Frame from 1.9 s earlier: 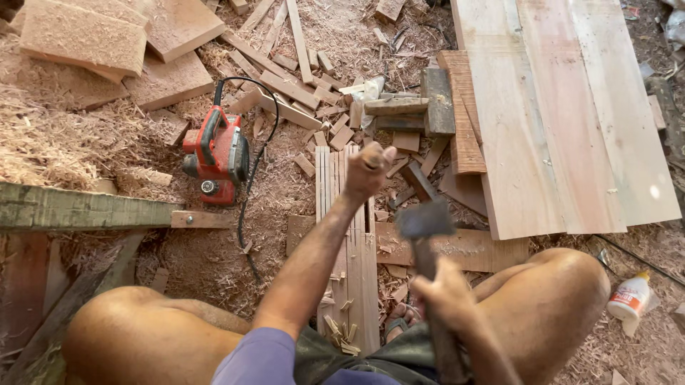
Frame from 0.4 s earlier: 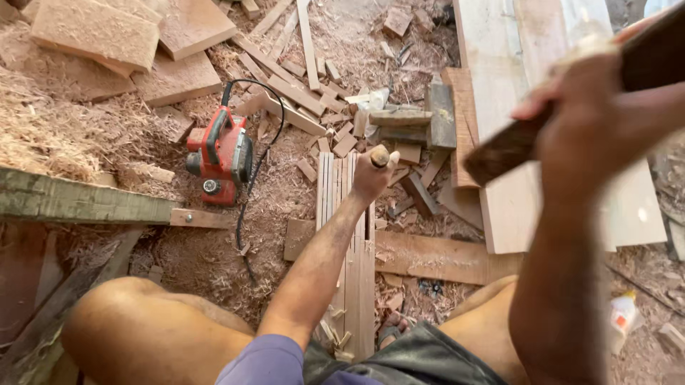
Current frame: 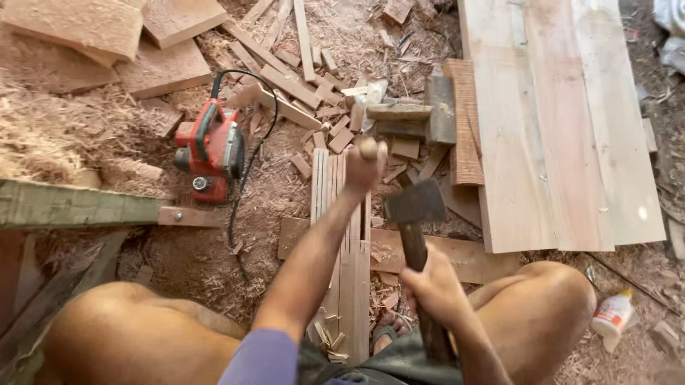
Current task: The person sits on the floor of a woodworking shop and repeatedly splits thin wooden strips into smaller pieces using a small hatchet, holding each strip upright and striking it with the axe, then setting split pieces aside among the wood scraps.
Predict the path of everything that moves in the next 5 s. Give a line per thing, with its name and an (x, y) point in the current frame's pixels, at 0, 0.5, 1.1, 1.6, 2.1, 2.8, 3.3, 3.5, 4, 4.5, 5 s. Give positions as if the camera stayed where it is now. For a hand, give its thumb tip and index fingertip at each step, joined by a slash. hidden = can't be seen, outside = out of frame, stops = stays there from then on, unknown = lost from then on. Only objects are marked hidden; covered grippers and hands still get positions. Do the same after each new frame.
small hatchet with dark wooden handle: (416, 255) (388, 304) (383, 304) (381, 305) (382, 304) (387, 312) (436, 319) (463, 323) (420, 338) (403, 349) (400, 303)
wooden-handled chisel: (367, 155) (366, 134) (368, 155) (370, 176) (374, 163) (376, 230) (363, 275) (363, 263) (364, 256) (363, 254) (364, 246)
left hand: (383, 141)/(371, 116) (380, 140)/(378, 150) (385, 150)/(382, 162) (390, 158)/(384, 176) (386, 166)/(389, 173) (391, 217)/(389, 223) (374, 321)/(376, 309) (376, 304)/(374, 293) (371, 292)/(379, 283) (373, 297)/(375, 284) (367, 278)/(381, 273)
right hand: (408, 273)/(412, 265) (384, 329)/(383, 321) (377, 328)/(380, 324) (376, 328)/(379, 326) (376, 326)/(380, 327) (372, 323)/(377, 311) (418, 322)/(426, 313) (442, 327)/(449, 321) (423, 339)/(420, 321) (411, 336)/(404, 322) (407, 306)/(408, 301)

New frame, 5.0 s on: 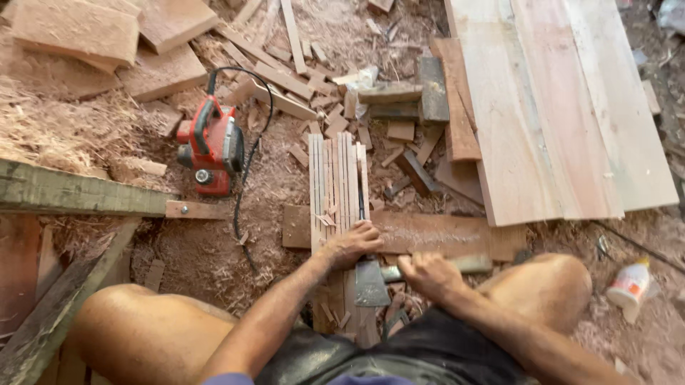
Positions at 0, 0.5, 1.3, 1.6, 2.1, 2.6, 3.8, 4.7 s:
small hatchet with dark wooden handle: (402, 273) (400, 280) (411, 279) (450, 292) (434, 294) (403, 307) (408, 300) (398, 261)
wooden-handled chisel: (363, 221) (362, 211) (363, 125) (371, 217) (363, 228) (361, 228) (363, 217) (363, 207)
left hand: (369, 252)/(382, 246) (377, 240)/(380, 230) (374, 117)/(373, 131) (398, 248)/(382, 244) (380, 259)/(377, 254) (376, 257)/(380, 244) (383, 239)/(378, 231) (377, 235)/(374, 226)
right hand: (410, 275)/(411, 270) (402, 260)/(404, 258) (391, 283)/(399, 282) (429, 297)/(442, 312) (413, 297)/(420, 304) (412, 307)/(411, 286) (401, 275)/(410, 271) (406, 259)/(409, 259)

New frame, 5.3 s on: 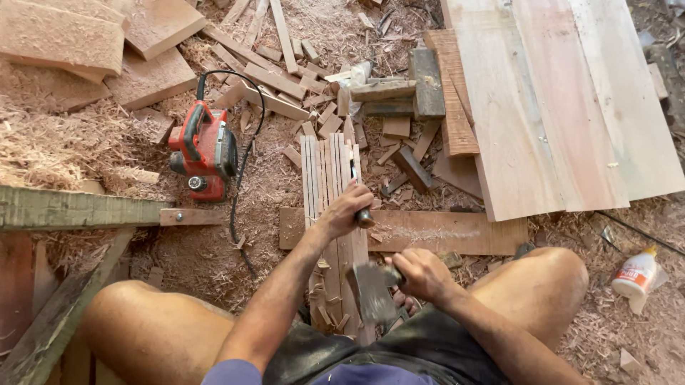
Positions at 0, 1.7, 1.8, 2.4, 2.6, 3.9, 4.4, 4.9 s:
small hatchet with dark wooden handle: (396, 276) (392, 297) (392, 299) (417, 287) (444, 261) (389, 17) (367, 33) (367, 99)
wooden-handled chisel: (359, 195) hidden hidden (339, 100) (343, 101) (344, 84) (344, 88) (344, 110)
right hand: (397, 266)/(398, 263) (378, 302)/(387, 307) (374, 300)/(386, 306) (398, 289)/(402, 287) (423, 253)/(426, 249) outside/(364, 9) (346, 32)/(352, 32) (356, 89)/(361, 92)

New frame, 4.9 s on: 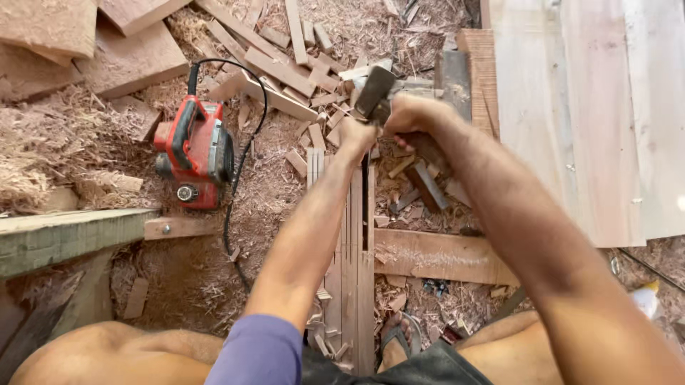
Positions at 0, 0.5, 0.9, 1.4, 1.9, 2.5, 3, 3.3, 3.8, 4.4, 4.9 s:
small hatchet with dark wooden handle: (396, 123) (438, 222) (444, 294) (454, 314) (502, 156) (418, 95) (481, 198) (488, 240) (492, 200) (390, 159) (404, 163)
wooden-handled chisel: (362, 121) (360, 124) (366, 166) (346, 158) (368, 140) (364, 147) (378, 159) (356, 170) (356, 165) (365, 159) (366, 167)
left hand: (381, 112)/(376, 106) (377, 126)/(375, 127) (392, 163)/(390, 174) (371, 150)/(369, 165) (385, 139)/(386, 152) (382, 151)/(382, 161) (393, 164)/(390, 173) (378, 156)/(380, 169) (380, 159)/(379, 173) (381, 150)/(386, 160) (384, 174)/(385, 185)
right hand: (384, 109)/(389, 114) (421, 220)/(424, 216) (429, 284)/(431, 288) (434, 299)/(440, 302) (464, 166)/(472, 154) (396, 118)/(403, 99) (452, 203)/(455, 206) (462, 242)/(469, 246) (461, 214)/(466, 201) (384, 167)/(389, 152) (394, 188)/(397, 185)

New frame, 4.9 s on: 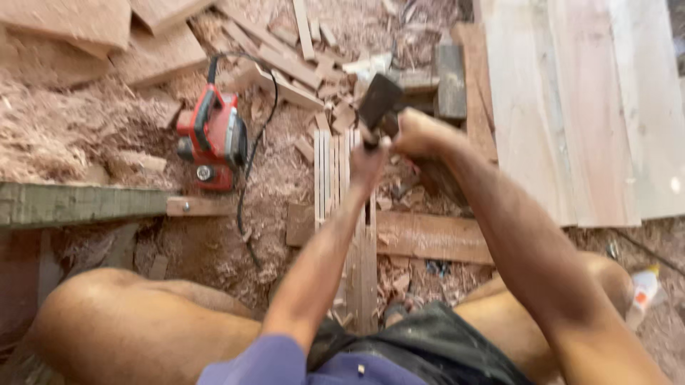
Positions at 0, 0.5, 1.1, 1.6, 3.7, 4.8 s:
small hatchet with dark wooden handle: (402, 130) (462, 114) (431, 252) (451, 288) (447, 303) (450, 298)
wooden-handled chisel: (369, 142) (366, 133) (365, 136) (345, 141) (376, 251) (374, 246)
left hand: (386, 148)/(387, 158) (384, 131)/(382, 144) (383, 138)/(381, 153) (372, 132)/(371, 143) (394, 215)/(383, 231) (393, 214)/(384, 227)
right hand: (395, 153)/(397, 152) (435, 133)/(439, 131) (412, 250)/(417, 253) (433, 292)/(438, 294) (429, 308)/(433, 308) (431, 304)/(436, 311)

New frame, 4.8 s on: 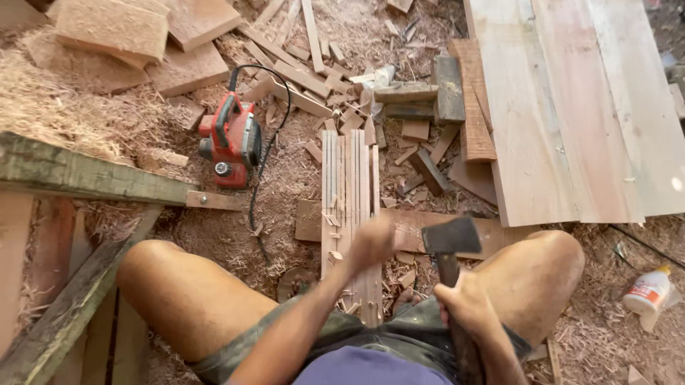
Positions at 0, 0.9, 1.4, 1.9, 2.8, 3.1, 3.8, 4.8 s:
small hatchet with dark wooden handle: (452, 280) (446, 249) (427, 288) (429, 283) (413, 70) (390, 117) (454, 134) (408, 101)
wooden-handled chisel: (379, 234) (372, 158) (377, 246) (372, 146) (374, 115) (373, 133) (363, 130) (374, 121)
left hand: (396, 204)/(388, 217) (392, 167)/(389, 173) (399, 241)/(386, 254) (389, 137)/(383, 154) (387, 116)/(388, 121) (388, 122)/(382, 117) (381, 123)/(379, 134) (385, 120)/(388, 126)
right hand: (434, 286)/(439, 293) (427, 258)/(436, 247) (414, 296)/(414, 297) (416, 289)/(419, 290) (392, 87)/(400, 83) (386, 132)/(390, 131) (438, 145)/(443, 137) (400, 95)/(404, 95)

